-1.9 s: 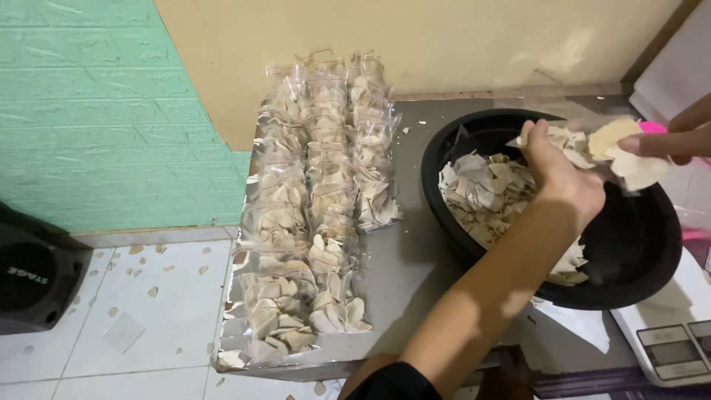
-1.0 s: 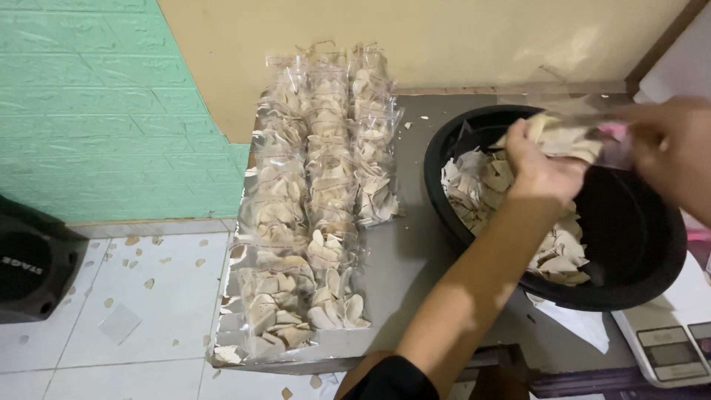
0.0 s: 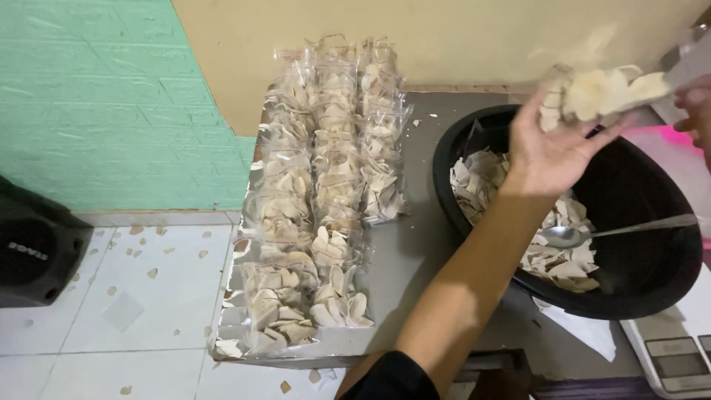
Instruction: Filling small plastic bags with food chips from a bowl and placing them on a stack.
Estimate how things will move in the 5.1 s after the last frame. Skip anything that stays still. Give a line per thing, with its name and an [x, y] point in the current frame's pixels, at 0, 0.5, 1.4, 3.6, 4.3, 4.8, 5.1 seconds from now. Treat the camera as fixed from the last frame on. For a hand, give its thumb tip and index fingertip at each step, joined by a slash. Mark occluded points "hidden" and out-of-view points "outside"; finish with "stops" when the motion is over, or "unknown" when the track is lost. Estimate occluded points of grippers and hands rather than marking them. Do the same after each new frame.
clear plastic bag of chips: [600, 93] [591, 87] [598, 84] hidden [690, 293] stops
left hand: [544, 87]/[572, 85] [570, 78]/[579, 69] [560, 73]/[588, 56] [590, 114]/[575, 97] [573, 121]/[571, 109] [561, 124]/[564, 109] [560, 121]/[566, 107]
right hand: [663, 102]/[659, 104] [665, 73]/[659, 78] [670, 75]/[661, 73] unknown

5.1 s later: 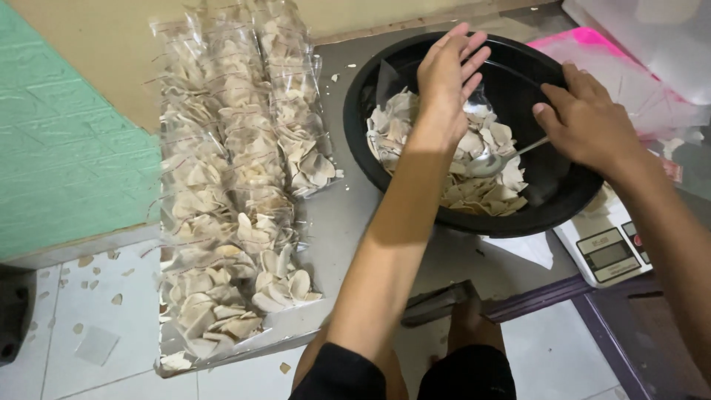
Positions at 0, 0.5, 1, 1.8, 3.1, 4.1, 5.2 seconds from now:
metal spoon: [508, 158] [508, 158] [508, 158] [508, 158] [508, 158] [482, 171] [491, 178]
right hand: [536, 107]/[544, 81] [523, 109]/[522, 96] [618, 127]/[595, 120] [630, 86]/[611, 81] [494, 147]/[491, 147] [492, 169]/[489, 165] [466, 193]/[493, 187]

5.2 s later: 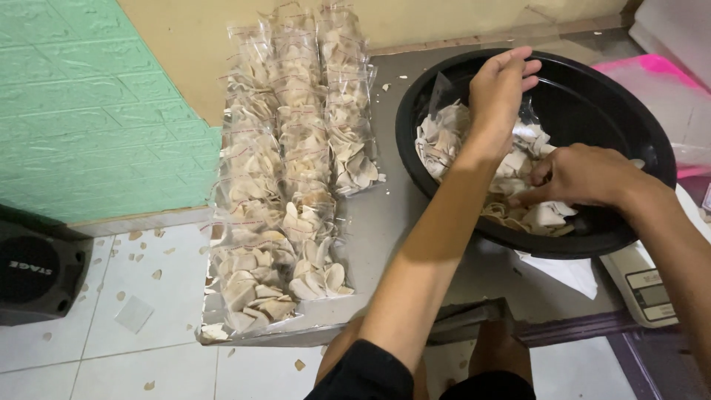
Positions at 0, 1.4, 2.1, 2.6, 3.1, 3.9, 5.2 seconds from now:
clear plastic bag of chips: [677, 214] [677, 214] [677, 214] [657, 210] [644, 207] [635, 207] [636, 230]
metal spoon: [539, 193] [526, 176] [604, 150] outside outside outside [692, 178]
spoonful of pale chips: hidden [511, 173] [583, 152] outside outside outside hidden
left hand: [518, 63]/[529, 50] [514, 60]/[528, 48] [510, 58]/[523, 46] outside [668, 172]/[683, 156] [672, 156]/[680, 150] [677, 189]/[679, 176]
right hand: [510, 206]/[539, 203] [504, 187]/[553, 194] [590, 160]/[644, 175] outside outside outside [692, 199]/outside

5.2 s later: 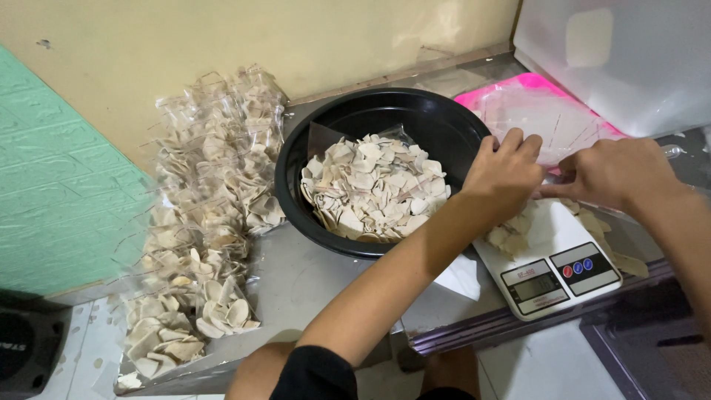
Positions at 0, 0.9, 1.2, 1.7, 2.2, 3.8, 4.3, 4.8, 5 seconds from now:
clear plastic bag of chips: [513, 230] [515, 224] [514, 226] [515, 226] [536, 202] [303, 211] [319, 209] [194, 232] [179, 252]
metal spoon: [550, 178] [554, 188] [558, 177] [563, 163] [592, 124] hidden hidden hidden hidden
left hand: [530, 189]/[527, 178] [515, 177]/[530, 172] [515, 175]/[530, 174] [511, 178]/[530, 174] [535, 171]/[552, 152] [334, 239]/[336, 165] [295, 270]/[303, 184] [235, 250]/[226, 194] [213, 277]/[209, 209]
right hand: [537, 197]/[582, 190] [569, 189]/[574, 195] [579, 180]/[572, 180] [581, 174]/[584, 176] [599, 131]/[587, 155] [433, 156]/[434, 145] [388, 175]/[395, 175] [279, 195]/[284, 151] [245, 218]/[250, 222]

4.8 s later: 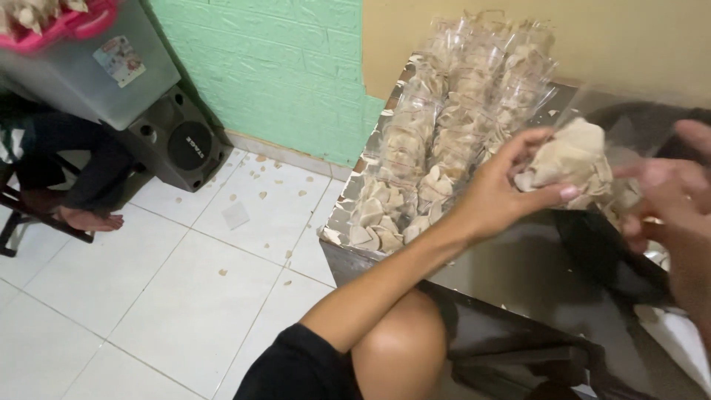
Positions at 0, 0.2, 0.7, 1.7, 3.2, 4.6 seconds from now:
clear plastic bag of chips: [569, 159] [542, 168] [536, 203] [500, 182] stops
left hand: [571, 195]/[560, 137] [554, 208]/[545, 142] [491, 153]/[476, 107] [485, 163]/[464, 120] [633, 176]/[655, 162] [668, 146]/[681, 145]
right hand: [652, 169]/[679, 128] [585, 171]/[577, 176] [582, 209]/[577, 213] [526, 182]/[524, 184] [622, 232]/[620, 200] [681, 165]/[688, 154]

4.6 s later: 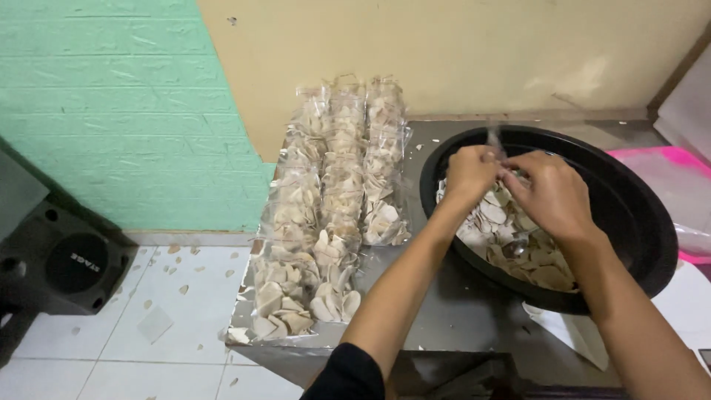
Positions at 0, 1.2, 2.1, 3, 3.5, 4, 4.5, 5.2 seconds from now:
empty clear plastic bag: [495, 147] [501, 149] [495, 152] [497, 124] [501, 137] [505, 131] [507, 144] [491, 135]
left hand: [493, 161]/[502, 157] [517, 149]/[503, 173] [492, 151]/[487, 155] [479, 133]/[477, 130] [465, 130]/[463, 130] [486, 133]/[480, 128] [500, 137]/[485, 124] [506, 149]/[490, 129]
right hand: [502, 176]/[505, 166] [524, 161]/[521, 188] [506, 175]/[497, 149] [543, 137]/[516, 142] [554, 129]/[513, 140] [562, 127]/[517, 132] [536, 144]/[522, 132] [535, 129]/[490, 135]

